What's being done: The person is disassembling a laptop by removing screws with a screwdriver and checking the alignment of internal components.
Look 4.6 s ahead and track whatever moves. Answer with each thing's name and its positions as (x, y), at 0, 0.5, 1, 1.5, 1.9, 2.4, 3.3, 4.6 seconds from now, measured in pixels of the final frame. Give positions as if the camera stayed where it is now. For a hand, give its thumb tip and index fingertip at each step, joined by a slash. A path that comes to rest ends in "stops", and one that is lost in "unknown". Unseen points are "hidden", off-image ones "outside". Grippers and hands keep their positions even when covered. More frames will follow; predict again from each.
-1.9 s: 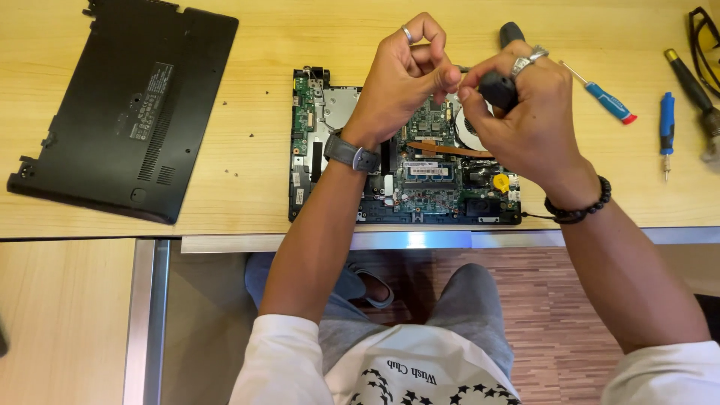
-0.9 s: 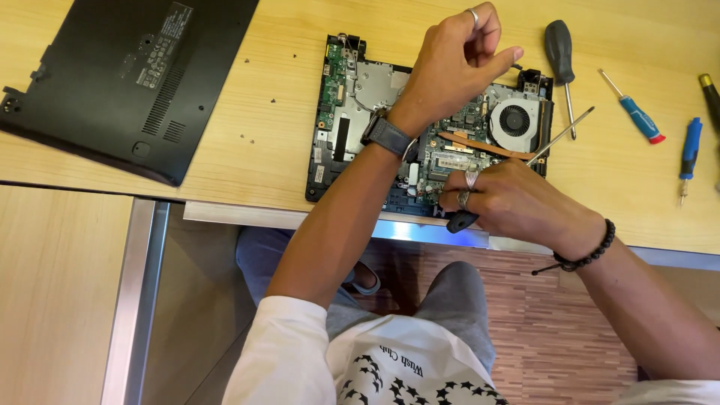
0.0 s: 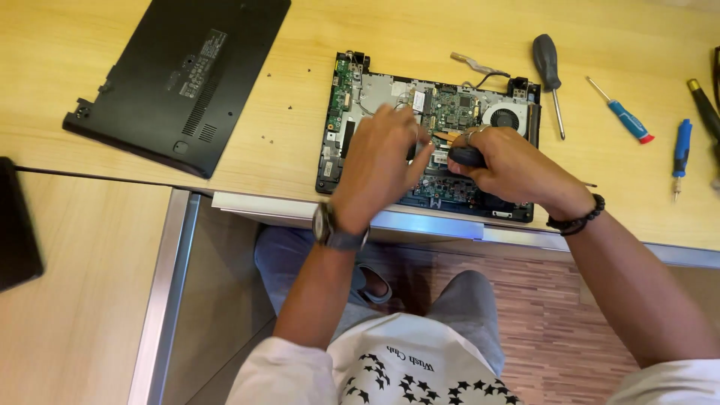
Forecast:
long black-handled screwdriver: (512, 168) (482, 166) (483, 164) (481, 151) (482, 161) (484, 117) (512, 108) (473, 107)
left hand: (428, 145)/(425, 147) (412, 201)/(413, 198) (412, 201)/(415, 198) (412, 202)/(415, 197) (411, 202)/(414, 199) (412, 203)/(417, 192) (412, 202)/(415, 192) (443, 150)/(454, 141)
right hand: (464, 173)/(460, 165) (421, 187)/(432, 179) (423, 184)/(421, 170) (416, 187)/(420, 174) (413, 186)/(421, 175) (437, 122)/(452, 138) (585, 78)/(524, 75) (478, 89)/(477, 60)

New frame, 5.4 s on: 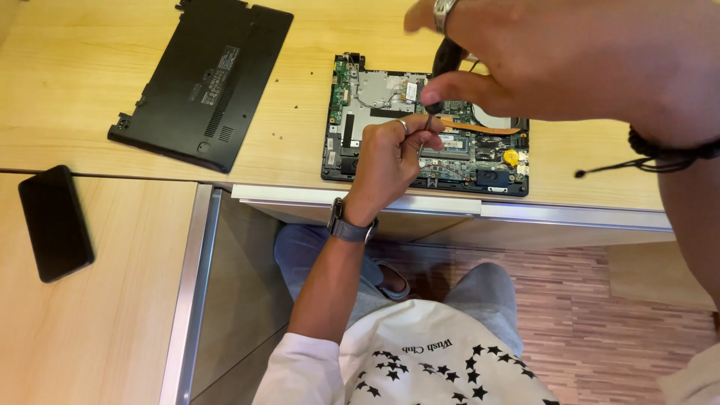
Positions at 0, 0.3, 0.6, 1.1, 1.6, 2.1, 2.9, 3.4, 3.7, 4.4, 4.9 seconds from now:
long black-handled screwdriver: (439, 84) (439, 88) (447, 95) (508, 59) (604, 79) (456, 269) (459, 287) (464, 292) (442, 252) (572, 192) (539, 195)
left hand: (419, 130)/(441, 130) (428, 134)/(443, 123) (420, 135)/(447, 129) (257, 118)/(262, 109) (288, 102)/(297, 103) (375, 232)/(373, 224) (361, 255)/(362, 253) (363, 262)/(363, 263) (338, 218)/(343, 216) (170, 209)/(171, 208) (176, 158)/(179, 154)
right hand: (436, 81)/(472, 53) (411, 82)/(517, 77) (431, 79)/(498, 75) (506, 53)/(524, 44) (659, 75)/(672, 73) (484, 291)/(471, 278) (483, 301)/(483, 292) (490, 306)/(491, 291) (466, 269)/(467, 250) (538, 233)/(541, 229) (517, 239)/(518, 238)

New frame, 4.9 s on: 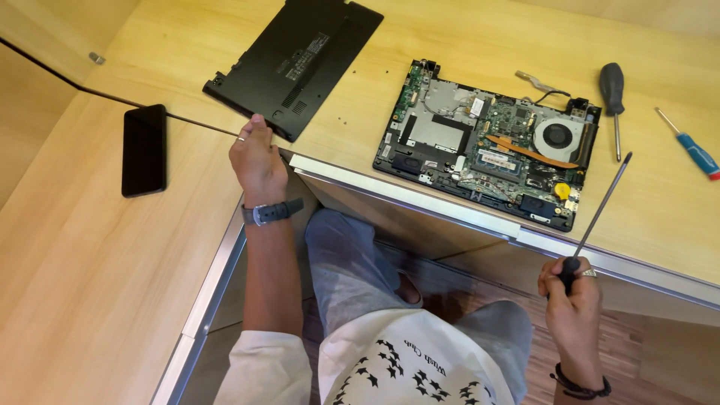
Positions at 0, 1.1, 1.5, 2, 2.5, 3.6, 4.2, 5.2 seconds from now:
long black-handled screwdriver: (586, 236) (536, 232) (502, 188) (510, 162) (461, 78) (389, 101) (379, 104) (384, 91)
black laptop bottom cover: (295, 62) (309, 32) stops
left hand: (257, 119)/(259, 118) (343, 96)/(342, 92) (393, 104)/(394, 104) (416, 109)/(415, 107) (402, 89)/(402, 93) (393, 124)/(395, 118) (396, 129)/(398, 122) (394, 128)/(391, 118)
right hand: (552, 274)/(554, 273) (545, 271)/(541, 245) (533, 217)/(529, 183) (541, 194)/(540, 163) (453, 115)/(455, 95) (404, 124)/(413, 121) (399, 123)/(401, 115) (399, 122)/(396, 112)

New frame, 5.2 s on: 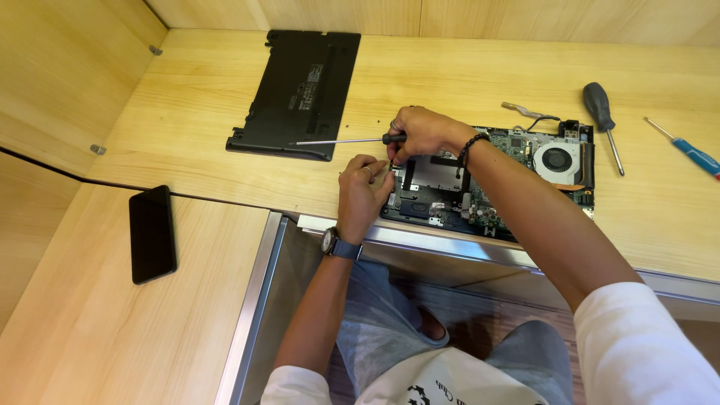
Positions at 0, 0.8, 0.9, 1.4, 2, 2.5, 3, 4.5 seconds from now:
long black-handled screwdriver: (377, 139) (384, 133) (386, 132) (392, 137) (409, 135) (467, 157) (480, 160) (439, 132)
left hand: (392, 174)/(388, 164) (393, 167)/(394, 162) (393, 168)/(396, 162) (391, 162)/(395, 159) (396, 169)/(399, 167) (380, 153)/(378, 150) (384, 153)/(381, 161) (393, 164)/(393, 169)
right hand: (396, 166)/(391, 157) (394, 161)/(402, 153) (397, 159)/(406, 153) (401, 159)/(410, 156) (426, 151)/(426, 151) (486, 163)/(482, 153) (500, 169)/(494, 152) (455, 112)/(461, 127)

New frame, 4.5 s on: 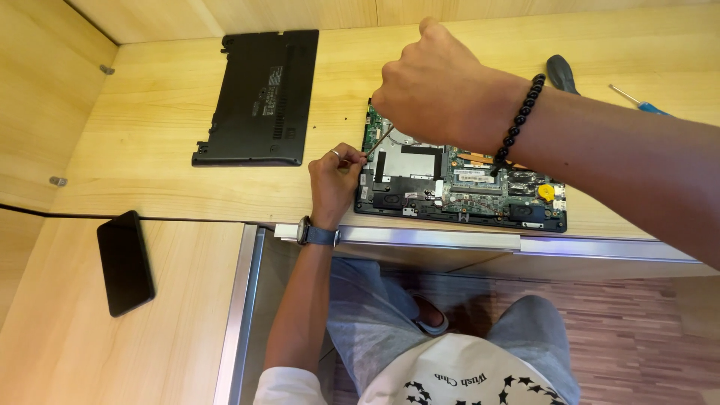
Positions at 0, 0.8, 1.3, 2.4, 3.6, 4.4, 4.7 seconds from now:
long black-handled screwdriver: (396, 124) (466, 146) (541, 292) (493, 292) outside outside outside
left hand: (361, 159)/(361, 165) (351, 164)/(353, 163) (495, 289)/(481, 298) (444, 302)/(433, 306) (505, 303)/(508, 301) (552, 315)/(554, 311) (587, 237)/(590, 235)
right hand: (408, 101)/(417, 116) (480, 184)/(469, 174) (485, 285)/(481, 283) (495, 315)/(476, 283) outside outside outside

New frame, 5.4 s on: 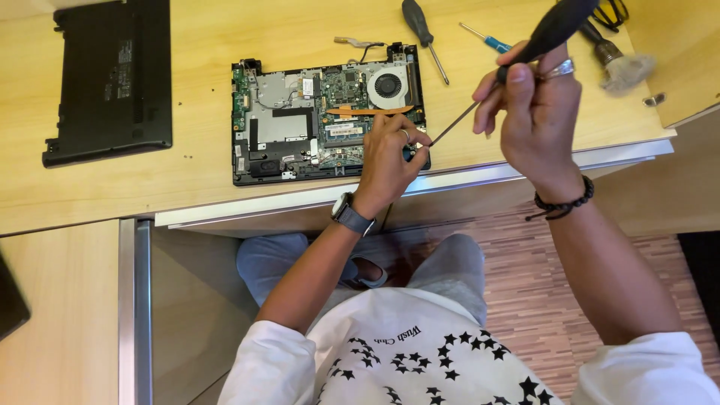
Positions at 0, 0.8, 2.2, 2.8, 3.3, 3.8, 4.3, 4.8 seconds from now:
long black-handled screwdriver: (504, 74) (520, 137) (442, 143) (427, 136) (428, 130) (428, 127) (491, 52) (468, 78)
left hand: (423, 147)/(428, 144) (423, 153)/(425, 151) (402, 172)/(396, 174) (400, 172)/(397, 169) (401, 169)/(409, 164) (402, 171)/(414, 161) stops
right hand: (521, 65)/(505, 64) (484, 126)/(485, 134) (435, 153)/(441, 148) (423, 154)/(427, 143) (424, 151)/(433, 138) (423, 153)/(434, 139) (498, 31)/(477, 45) (477, 65)/(464, 72)

